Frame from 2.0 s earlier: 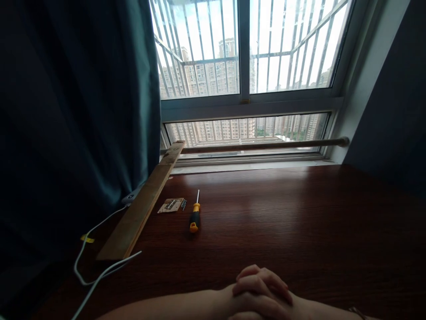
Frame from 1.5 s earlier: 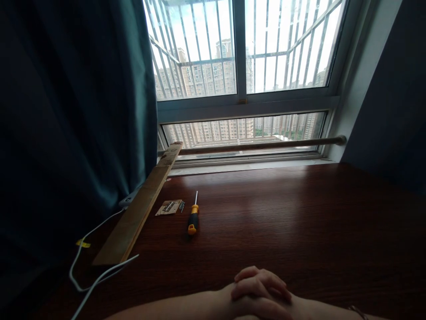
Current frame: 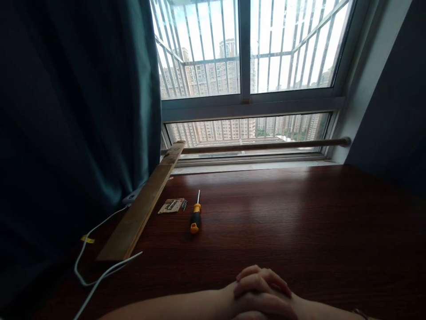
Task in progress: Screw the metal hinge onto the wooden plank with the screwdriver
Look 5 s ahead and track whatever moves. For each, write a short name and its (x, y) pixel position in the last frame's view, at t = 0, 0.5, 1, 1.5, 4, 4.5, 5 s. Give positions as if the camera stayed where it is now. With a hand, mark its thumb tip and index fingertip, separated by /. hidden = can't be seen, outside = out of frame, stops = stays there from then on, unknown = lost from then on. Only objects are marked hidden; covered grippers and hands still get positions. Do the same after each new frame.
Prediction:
left hand: (256, 269)/(241, 263) (259, 269)/(246, 256) (248, 276)/(240, 261) (249, 279)/(243, 260) stops
right hand: (256, 293)/(234, 312) (267, 292)/(262, 278) (259, 295)/outside (270, 302)/(272, 317) unknown

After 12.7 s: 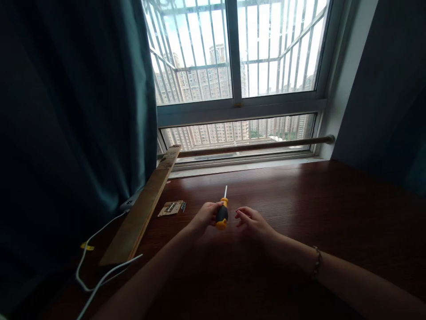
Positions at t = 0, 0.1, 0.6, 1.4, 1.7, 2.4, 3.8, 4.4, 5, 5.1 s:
yellow and black screwdriver: (223, 212) (233, 218) (275, 196) (326, 192) (326, 194) (329, 200) stops
bunch of small metal screws: (183, 207) (183, 207) (183, 207) (183, 207) (183, 207) hidden hidden hidden (222, 217) (233, 225)
left hand: (224, 202)/(224, 212) (234, 207)/(235, 218) (239, 227)/(243, 219) (238, 231)/(241, 231) (239, 231)/(241, 232) (201, 203)/(197, 203) (189, 208)/(187, 210) (193, 213)/(190, 215) (226, 214)/(225, 216) (236, 220)/(234, 221)
right hand: (237, 212)/(236, 214) (239, 209)/(235, 211) (265, 190)/(267, 193) (316, 194)/(318, 188) (314, 193)/(316, 188) (250, 221)/(244, 215) (249, 225)/(244, 222) (249, 225)/(245, 224) (241, 219)/(239, 221) (238, 223)/(233, 226)

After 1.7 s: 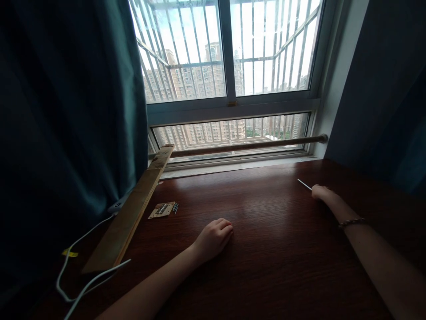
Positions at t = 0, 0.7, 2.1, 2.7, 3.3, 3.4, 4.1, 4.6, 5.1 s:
bunch of small metal screws: (176, 208) hidden hidden hidden (214, 219) (224, 228) (229, 226) (231, 226) (231, 230)
left hand: (231, 233)/(234, 234) (193, 204)/(189, 204) (181, 210)/(180, 211) (185, 215)/(182, 217) (219, 216)/(217, 218) (228, 222)/(227, 223) (234, 229)/(231, 226) (234, 231)/(234, 229) (238, 235)/(237, 237)
right hand: (307, 193)/(309, 187) (243, 222)/(237, 216) (242, 226)/(237, 224) (242, 226)/(238, 225) (233, 220)/(231, 223) (230, 226)/(225, 228) (229, 236)/(225, 236) (232, 227)/(231, 229) (231, 230)/(230, 235)

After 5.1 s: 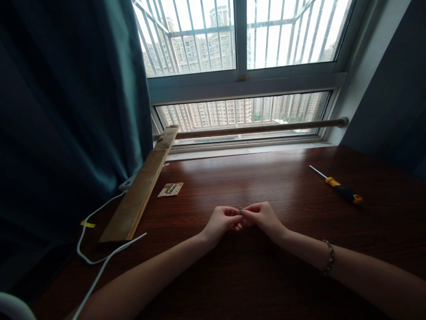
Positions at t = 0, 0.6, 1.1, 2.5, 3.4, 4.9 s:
bunch of small metal screws: (240, 212) (240, 210) (233, 206) (239, 211) (281, 201) hidden
left hand: (246, 217)/(245, 218) (244, 213)/(241, 213) (236, 208)/(235, 203) (240, 209)/(242, 204) (284, 201)/(282, 194) (282, 200)/(277, 200)
right hand: (239, 211)/(238, 216) (239, 215)/(235, 214) (277, 182)/(275, 180) (292, 190)/(289, 194) (280, 201)/(286, 210) (320, 187)/(319, 189)

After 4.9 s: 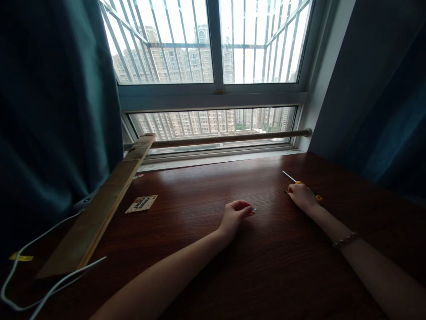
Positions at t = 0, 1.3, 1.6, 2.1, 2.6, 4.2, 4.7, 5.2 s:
long wooden plank: (106, 203) (106, 203) (106, 203) (106, 203) (106, 203) (106, 203) (104, 194) (109, 190)
left hand: (254, 207)/(251, 206) (255, 210)/(252, 207) (255, 208)/(251, 207) (254, 208)/(251, 207) (254, 209)/(250, 208) (235, 194)/(233, 194) (132, 185)/(111, 177) (127, 187)/(101, 182)

